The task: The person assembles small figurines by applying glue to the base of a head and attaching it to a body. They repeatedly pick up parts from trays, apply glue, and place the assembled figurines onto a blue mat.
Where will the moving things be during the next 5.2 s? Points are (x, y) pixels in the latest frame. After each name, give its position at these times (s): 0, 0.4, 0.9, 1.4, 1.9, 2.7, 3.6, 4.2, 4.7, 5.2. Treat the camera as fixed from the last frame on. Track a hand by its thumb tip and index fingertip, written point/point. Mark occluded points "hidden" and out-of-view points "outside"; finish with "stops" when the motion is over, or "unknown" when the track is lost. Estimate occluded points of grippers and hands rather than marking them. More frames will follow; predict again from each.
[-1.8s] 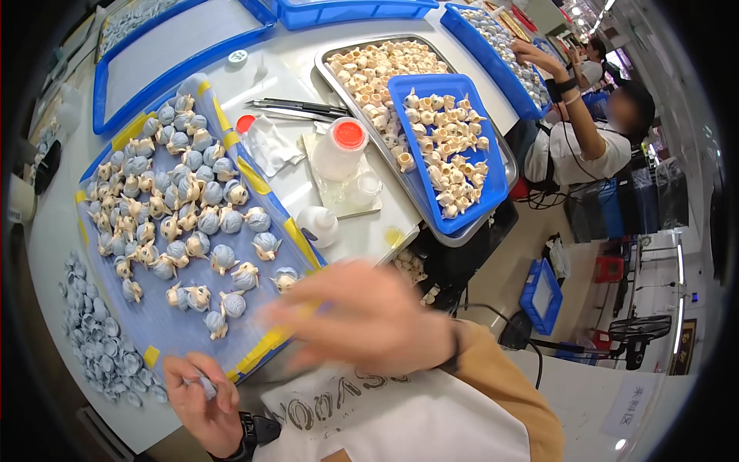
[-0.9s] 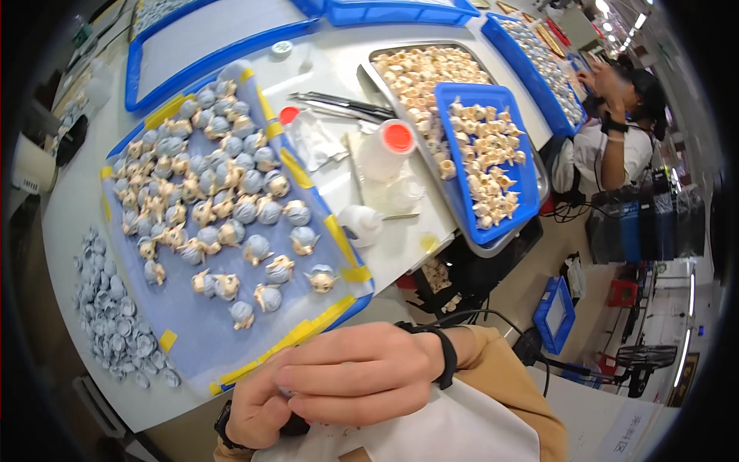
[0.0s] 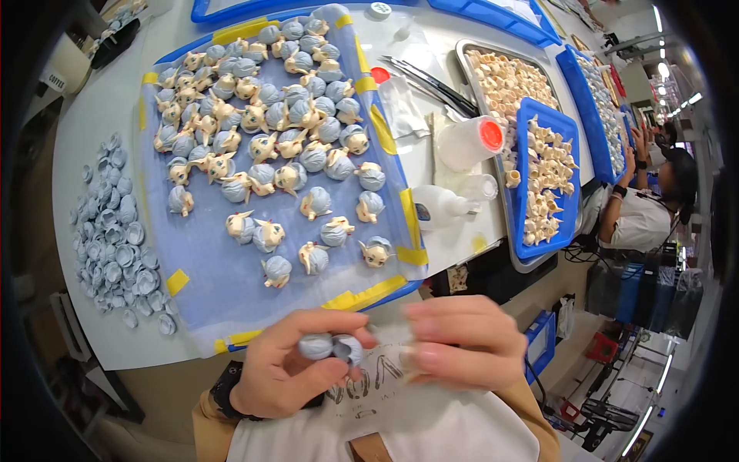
cream figurine head: (410, 359) (519, 204) (498, 194) (493, 192) (518, 206) (363, 332) (361, 333) (366, 326) (313, 246) (345, 253)
pale blue hair cap: (346, 350) (334, 333) (328, 343) (316, 332) (328, 326) (351, 333) (350, 331) (354, 327) (347, 285) (339, 242)
pale blue hair cap: (315, 345) (294, 345) (289, 343) (280, 338) (286, 337) (300, 345) hidden hidden (239, 355) (272, 344)
left hand: (339, 366)/(353, 319) (336, 354)/(340, 310) (311, 362)/(323, 317) (303, 353)/(313, 307) (312, 342)/(322, 293) (339, 337)/(352, 316) (344, 343)/(348, 333) (337, 316)/(366, 346) (194, 352)/(253, 334) (252, 352)/(276, 310)
right hand: (412, 348)/(422, 332) (515, 217)/(525, 192) (499, 207)/(508, 179) (501, 204)/(495, 173) (515, 221)/(529, 194) (378, 341)/(365, 328) (372, 348)/(359, 339) (361, 336)/(347, 296) (333, 288)/(309, 246) (565, 192)/(574, 188)

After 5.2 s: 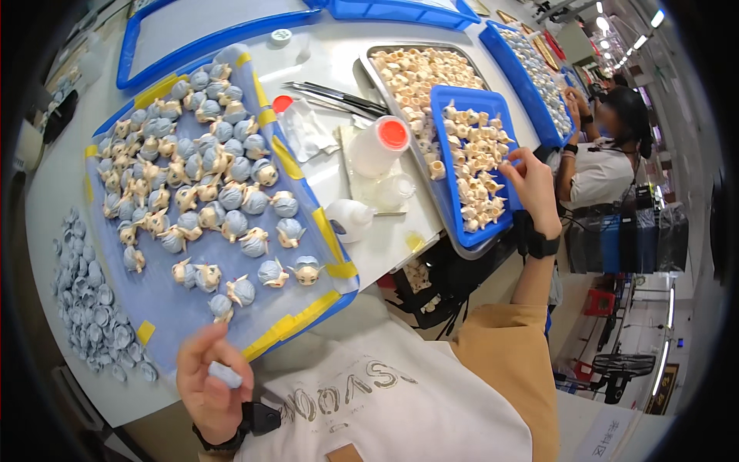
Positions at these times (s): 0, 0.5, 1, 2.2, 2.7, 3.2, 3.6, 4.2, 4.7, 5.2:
pale blue hair cap: (225, 374) (261, 362) (293, 380) (289, 377) (282, 371) (277, 366) (278, 364) (278, 353) (263, 292) (263, 292)
cream figurine head: hidden (506, 173) (483, 209) (408, 188) (431, 183) (311, 376) (289, 366) (288, 357) (266, 300) (266, 300)
left hand: (206, 382)/(225, 344) (269, 386)/(260, 334) (291, 399)/(296, 362) (285, 394)/(290, 362) (276, 387)/(276, 352) (280, 390)/(257, 346) (280, 379)/(255, 329) (260, 405)/(208, 333) unknown
right hand: (505, 166)/(514, 158) (506, 175)/(513, 165) (478, 219)/(490, 190) (413, 193)/(413, 173) (435, 188)/(439, 172) (314, 394)/(304, 360) (297, 381)/(280, 345) (292, 356)/(282, 321) (367, 284)/(352, 267) (408, 235)/(423, 192)

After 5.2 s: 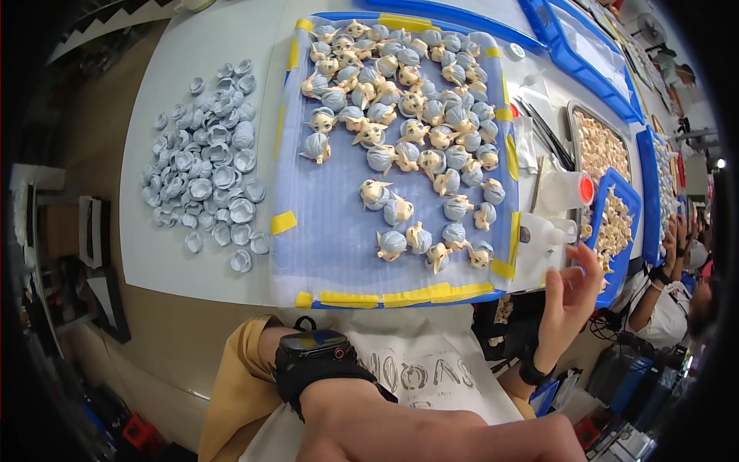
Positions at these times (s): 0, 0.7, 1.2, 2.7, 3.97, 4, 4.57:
white squeeze glue bottle: (540, 234) (580, 278) (583, 284) (587, 282) (576, 288) (578, 290) (548, 226)
right hand: (552, 271)/(580, 244) (572, 281)/(588, 260) (577, 285)/(588, 270) (585, 282)/(591, 268) (574, 288)/(584, 272) (575, 290)/(586, 273) (525, 229)/(550, 210)

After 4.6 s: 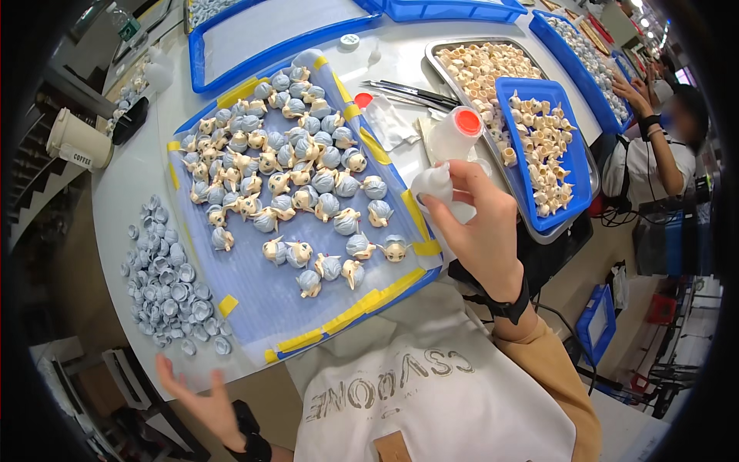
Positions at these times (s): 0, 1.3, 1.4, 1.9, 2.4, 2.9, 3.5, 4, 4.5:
white squeeze glue bottle: (433, 188) (414, 163) stops
cream figurine head: hidden hidden hidden (564, 191) (565, 180) (559, 272) (405, 336) (476, 283) (533, 229)
handful of pale blue hair caps: hidden (201, 342) (201, 342) (201, 342) (200, 346) (197, 353) (328, 357) (333, 353) (335, 348)
left hand: (209, 375)/(161, 355) (224, 330)/(183, 331) (217, 320)/(177, 320) (202, 342)/(184, 335) (201, 342)/(182, 334) (204, 337)/(195, 337) (386, 371)/(386, 328) (388, 368)/(384, 327) (377, 363)/(371, 328)
right hand: (428, 199)/(442, 167) (384, 446)/(358, 412) (483, 421)/(503, 418) (566, 202)/(571, 177) (564, 185)/(567, 173) (553, 281)/(560, 247) (400, 350)/(395, 323) (380, 362)/(369, 327) (518, 245)/(525, 210)

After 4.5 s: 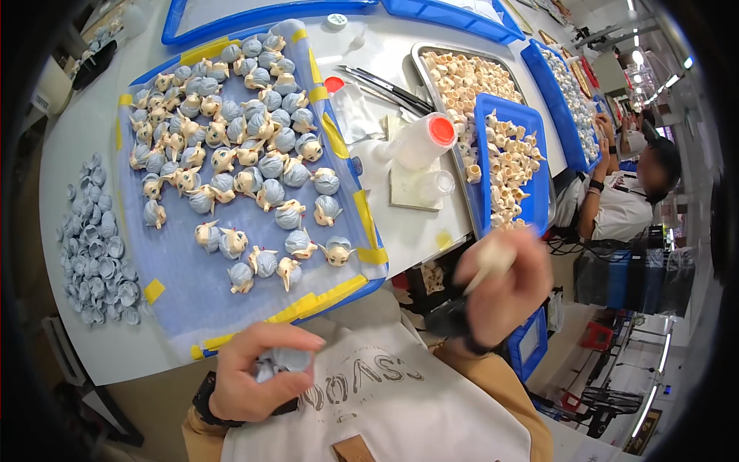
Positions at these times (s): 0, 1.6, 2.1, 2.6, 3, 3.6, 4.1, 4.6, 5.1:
cream figurine head: (494, 256) (449, 184) (454, 184) (448, 185) (450, 186) (454, 187) (440, 184) (442, 184) (435, 231)
pale blue hair cap: (293, 359) (246, 371) hidden hidden hidden hidden hidden hidden hidden
left hand: (311, 380)/(304, 340) (219, 419)/(214, 369) unknown
right hand: (475, 271)/(489, 235) (447, 198)/(459, 178) (453, 198)/(464, 174) (449, 198)/(460, 177) (450, 200)/(461, 179) (455, 199)/(466, 182) (444, 195)/(452, 181) (443, 196)/(453, 181) (411, 325)/(415, 281)

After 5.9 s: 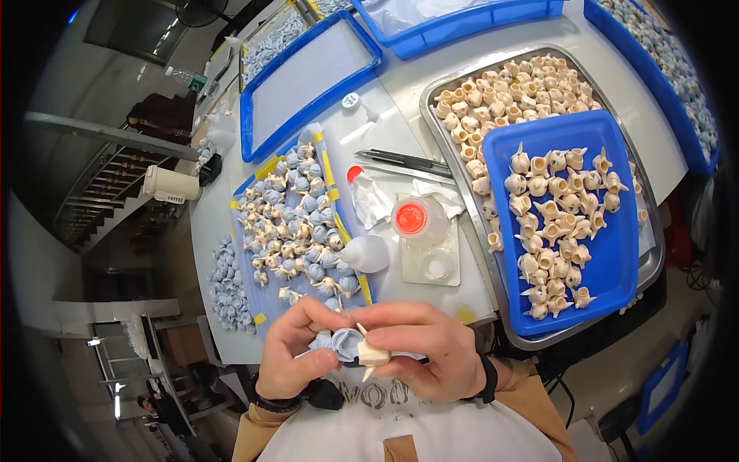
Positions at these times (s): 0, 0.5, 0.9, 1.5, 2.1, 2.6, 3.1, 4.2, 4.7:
cream figurine head: (373, 352) hidden hidden hidden (419, 339) (351, 310) (301, 285) stops
pale blue hair cap: (348, 344) hidden hidden hidden (413, 332) (352, 302) (306, 275) stops
handful of pale blue hair caps: (322, 342) hidden hidden hidden (278, 343) (268, 325) (249, 326) (304, 363) (308, 364)
cream figurine head: (582, 297) (582, 297) (582, 297) (582, 297) (582, 297) (582, 297) (582, 297) (308, 362) (308, 378)
left hand: (330, 358)/(339, 323) (322, 316)/(326, 305) (331, 305)/(316, 257) (344, 327)/(335, 279) (276, 335)/(284, 316) (252, 302)/(267, 298) (233, 317)/(258, 323) (306, 368)/(329, 359) (305, 367)/(332, 357)
right hand: (373, 366)/(374, 331) (353, 349)/(342, 322) (354, 344)/(345, 302) (351, 343)/(354, 320) (390, 351)/(397, 316) (322, 326)/(305, 298) (604, 289)/(618, 271) (315, 383)/(291, 363) (321, 389)/(310, 370)

